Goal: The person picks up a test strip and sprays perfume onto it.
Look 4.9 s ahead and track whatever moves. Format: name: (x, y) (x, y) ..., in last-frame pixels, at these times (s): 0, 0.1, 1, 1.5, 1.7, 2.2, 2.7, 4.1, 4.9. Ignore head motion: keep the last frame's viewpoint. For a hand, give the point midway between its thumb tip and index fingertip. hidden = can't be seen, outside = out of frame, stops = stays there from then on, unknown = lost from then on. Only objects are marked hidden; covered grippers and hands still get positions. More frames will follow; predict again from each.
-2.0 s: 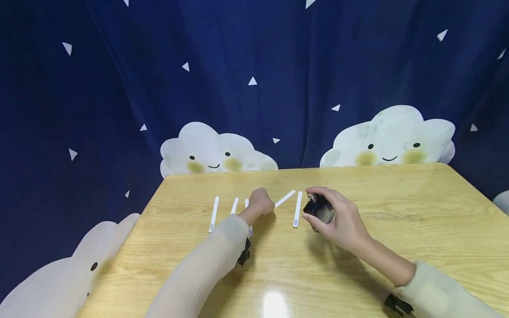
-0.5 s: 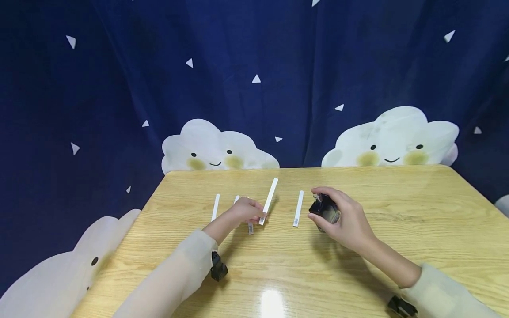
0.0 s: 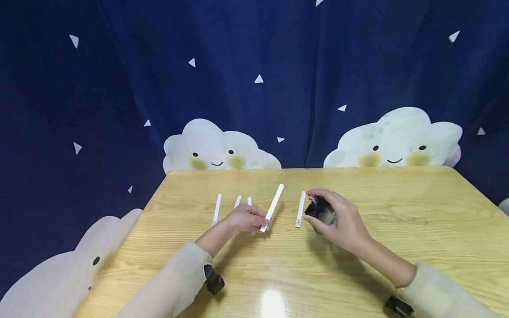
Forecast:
white paper test strip: (272, 208) (272, 208) (282, 211) (286, 212) (286, 212) (284, 213) (282, 213) (273, 208) (272, 197)
dark glass perfume bottle: (321, 211) (319, 211) (314, 211) (316, 210) (317, 210) (320, 210) (320, 213) (333, 216) (334, 216)
left hand: (272, 221) (272, 223) (280, 225) (283, 227) (283, 227) (282, 228) (280, 228) (274, 217) (296, 216)
right hand: (309, 205) (307, 206) (304, 204) (306, 204) (306, 204) (309, 204) (309, 206) (321, 206) (322, 207)

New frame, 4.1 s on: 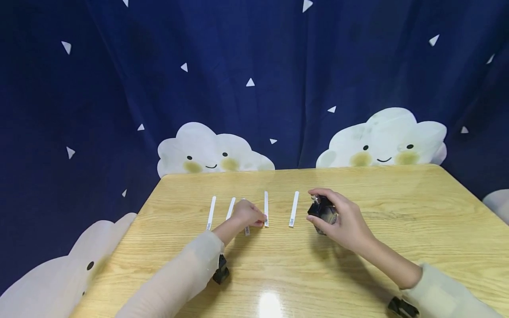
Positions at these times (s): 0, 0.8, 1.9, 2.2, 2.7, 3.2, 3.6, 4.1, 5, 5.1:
white paper test strip: (293, 209) (293, 209) (301, 214) (302, 214) (299, 210) (297, 213) (291, 208) (287, 210) (277, 210) (277, 210)
dark glass perfume bottle: (323, 214) (324, 214) (326, 215) (327, 216) (330, 216) (329, 216) (328, 215) (324, 214) (309, 211) (308, 211)
left hand: (268, 217) (289, 216) (288, 217) (288, 218) (287, 220) (288, 222) (288, 220) (287, 221) (275, 223) (275, 222)
right hand: (311, 205) (312, 206) (315, 206) (315, 207) (319, 208) (318, 207) (317, 207) (313, 205) (301, 205) (299, 206)

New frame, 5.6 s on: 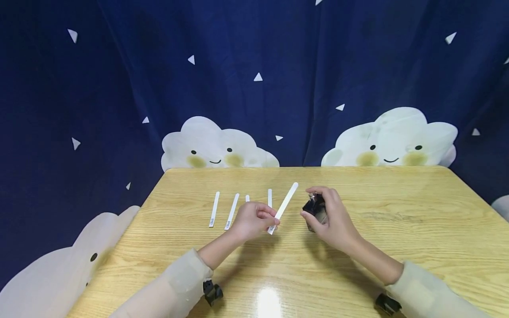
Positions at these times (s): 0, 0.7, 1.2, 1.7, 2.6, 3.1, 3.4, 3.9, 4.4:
dark glass perfume bottle: (315, 210) (315, 210) (314, 214) (313, 217) (313, 217) (319, 218) (322, 221) (330, 225) hidden
right hand: (307, 203) (307, 202) (305, 206) (304, 209) (303, 211) (309, 213) (313, 215) (320, 218) unknown

